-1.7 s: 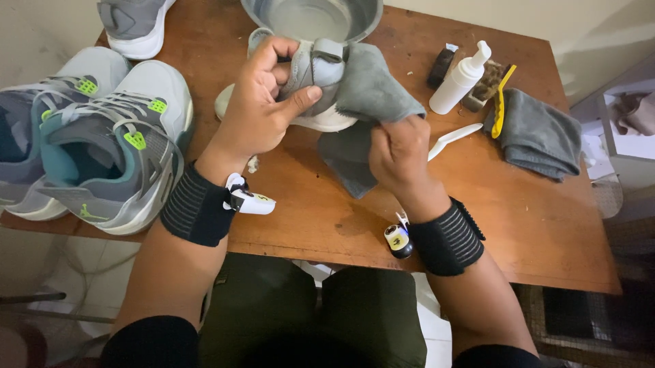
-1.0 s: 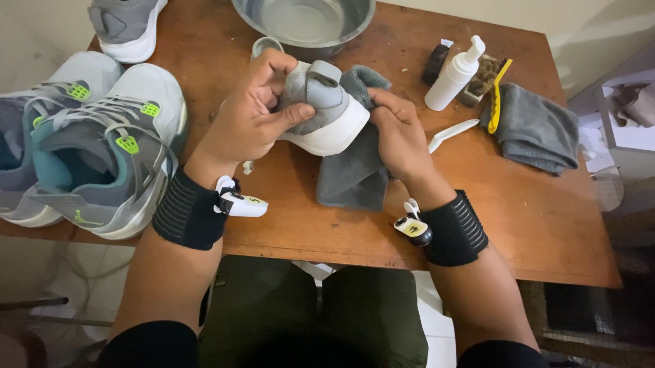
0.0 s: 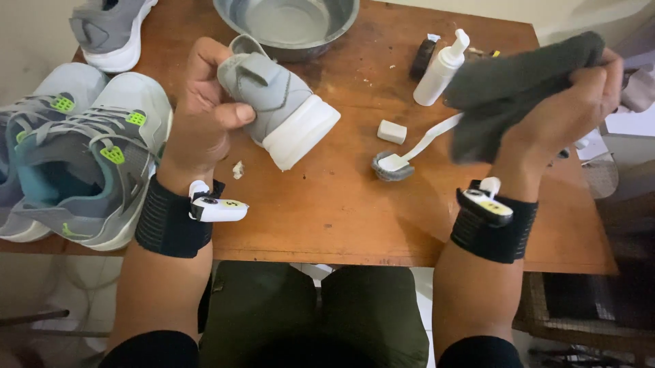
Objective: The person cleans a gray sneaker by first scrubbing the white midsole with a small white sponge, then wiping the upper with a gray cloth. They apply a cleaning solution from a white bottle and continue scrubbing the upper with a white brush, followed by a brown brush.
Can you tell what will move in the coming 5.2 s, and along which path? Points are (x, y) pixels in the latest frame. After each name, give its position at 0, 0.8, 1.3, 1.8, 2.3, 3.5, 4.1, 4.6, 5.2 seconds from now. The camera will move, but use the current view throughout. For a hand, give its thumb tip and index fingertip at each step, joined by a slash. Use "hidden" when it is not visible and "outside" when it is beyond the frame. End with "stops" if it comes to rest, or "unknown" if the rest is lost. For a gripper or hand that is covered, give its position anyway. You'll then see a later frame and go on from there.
gray sneaker with white sole: (278, 105) (312, 148) (315, 128) (317, 123) (322, 113) (312, 119) (302, 127) (299, 135) (299, 133)
gray cloth: (517, 92) (512, 149) stops
white foam pump bottle: (440, 72) (440, 72) (440, 72) (440, 72) (440, 72) (438, 81) (360, 127) (341, 133) (352, 125)
left hand: (249, 111)/(231, 75) (287, 164)/(247, 146) (269, 151)/(276, 148) (297, 161)/(298, 142) (272, 135)/(277, 131) (290, 100)/(262, 111) (289, 103)/(282, 119) (294, 106)/(295, 125) (291, 104)/(295, 123)
right hand: (578, 75)/(575, 75) (371, 119)/(349, 96) (408, 95)/(395, 83) (426, 107)/(418, 101) (461, 81)/(467, 83) (454, 69)/(480, 12) (346, 142)/(332, 99) (331, 142)/(315, 108) (338, 138)/(324, 99)

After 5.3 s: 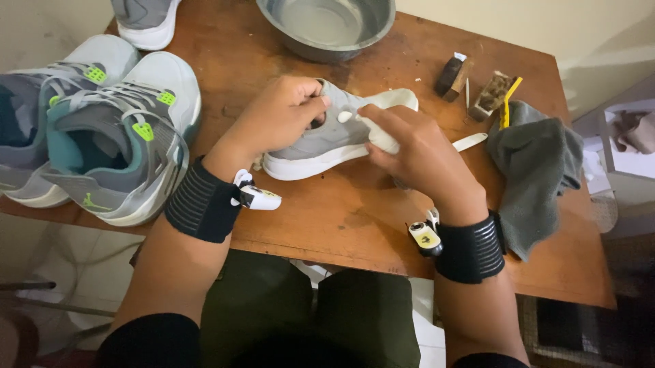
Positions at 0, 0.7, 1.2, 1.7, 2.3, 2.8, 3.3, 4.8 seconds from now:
gray sneaker with white sole: (330, 133) (337, 129) (332, 122) (330, 119) (326, 113) (328, 113) (328, 113) (322, 120)
white foam pump bottle: (382, 136) (494, 92) (475, 97) stops
white long-handled brush with gray head: (461, 144) (461, 144) (461, 144) (461, 144) (463, 188) (466, 185) (433, 171) (391, 115)
left hand: (325, 104)/(324, 121) (321, 94)/(310, 116) (314, 86)/(304, 109) (308, 85)/(299, 107) (303, 80)/(292, 100) (305, 80)/(299, 101) stops
right hand: (368, 147)/(361, 111) (489, 84)/(539, 45) (466, 94)/(508, 67) (483, 150)/(446, 139) (441, 168)/(434, 173) (476, 162)/(456, 166) (425, 181)/(412, 179) (404, 118)/(391, 102)

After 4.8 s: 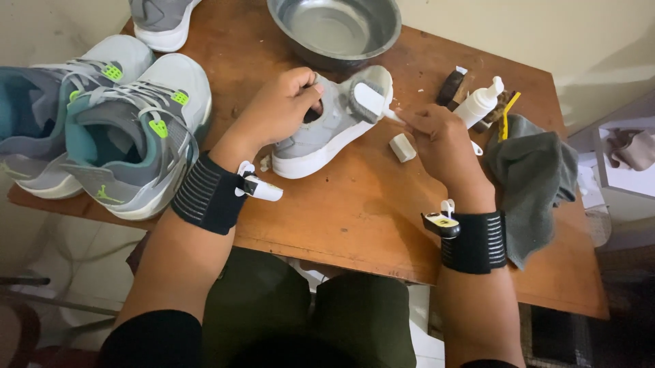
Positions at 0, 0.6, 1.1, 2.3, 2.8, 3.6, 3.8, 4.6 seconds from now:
gray sneaker with white sole: (330, 125) (332, 127) (332, 126) (337, 122) (337, 127) (339, 138) stops
white long-handled brush with gray head: (401, 120) (404, 117) (404, 116) (441, 139) (460, 157) stops
small white sponge block: (402, 148) (402, 148) (402, 148) (402, 148) (396, 149) (382, 121) (354, 143) (375, 123)
left hand: (319, 87)/(309, 104) (319, 88)/(314, 108) (320, 88)/(313, 107) (322, 88)/(314, 107) (324, 96)/(312, 114) (332, 106)/(330, 122) stops
right hand: (408, 126)/(396, 110) (413, 122)/(397, 107) (410, 121)/(394, 109) (449, 152)/(442, 160) (395, 152)/(403, 149) (393, 121)/(385, 120) (367, 139)/(354, 143) (388, 121)/(376, 123)

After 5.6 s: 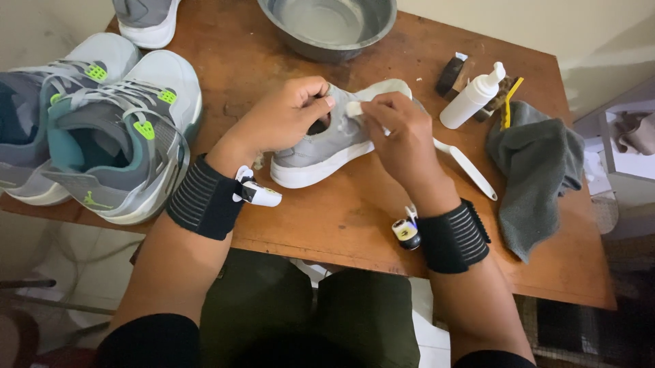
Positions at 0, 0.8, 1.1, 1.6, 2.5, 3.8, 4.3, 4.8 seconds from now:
small white sponge block: (354, 108) (346, 128) (353, 122) (331, 144) (392, 102) (343, 146) (366, 115) (375, 106)
right hand: (371, 114)/(362, 111) (359, 126)/(348, 129) (372, 118)/(358, 119) (350, 141)/(335, 141) (400, 101)/(392, 96) (360, 144)/(344, 144) (379, 116)/(371, 117) (390, 108)/(381, 108)

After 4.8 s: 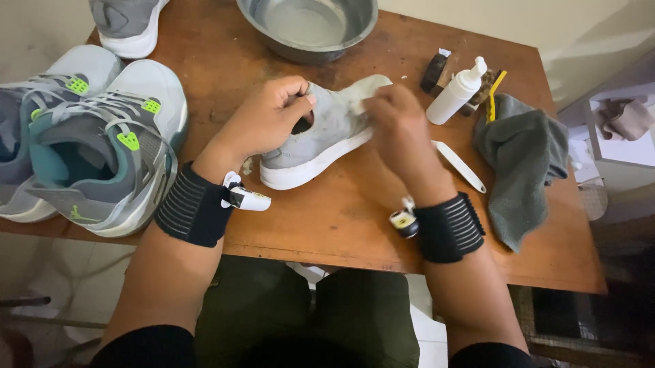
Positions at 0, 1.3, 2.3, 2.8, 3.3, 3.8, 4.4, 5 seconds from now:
white long-handled brush with gray head: (442, 148) (437, 120) (394, 109) (393, 105) (389, 107) (364, 113) (372, 120) (354, 132)
small white sponge block: (358, 106) (410, 156) stops
left hand: (312, 99)/(308, 117) (301, 93)/(303, 110) (299, 93)/(303, 111) (300, 91)/(299, 107) (299, 91)/(299, 108) (294, 83)/(279, 102) (294, 88)/(296, 105) (297, 91)/(296, 107)
right hand: (374, 108)/(365, 108) (438, 137)/(435, 119) (392, 116)/(383, 110) (390, 116)/(385, 110) (388, 114)/(383, 122) (368, 112)/(350, 108) (369, 125)/(365, 132) (358, 131)/(341, 141)

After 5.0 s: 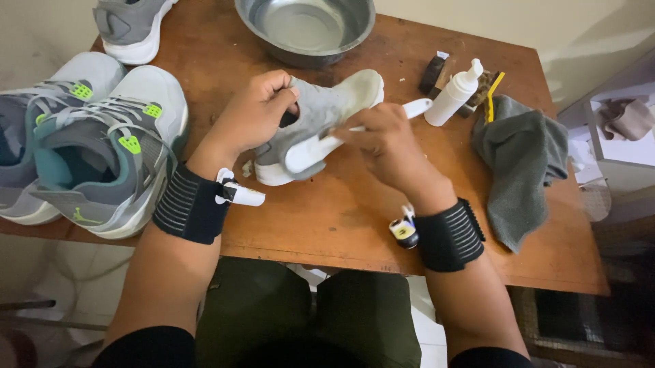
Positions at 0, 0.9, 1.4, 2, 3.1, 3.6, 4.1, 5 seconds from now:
white foam pump bottle: (452, 96) (452, 96) (452, 96) (452, 96) (452, 96) (455, 92) (450, 91) (423, 94)
white long-handled brush with gray head: (350, 133) (396, 109) (380, 114) (352, 125) (422, 140) stops
left hand: (294, 93)/(293, 110) (298, 95)/(297, 112) (297, 95)/(295, 111) (295, 94)/(296, 108) (292, 85)/(281, 103) (293, 85)/(282, 104) (291, 87)/(289, 104) (290, 90)/(291, 107)
right hand: (355, 132)/(339, 143) (394, 113)/(384, 119) (374, 126)/(372, 126) (354, 129)/(338, 129) (431, 102)/(441, 121) (445, 94)/(466, 79) (442, 91)/(464, 80) (472, 94)/(471, 96)

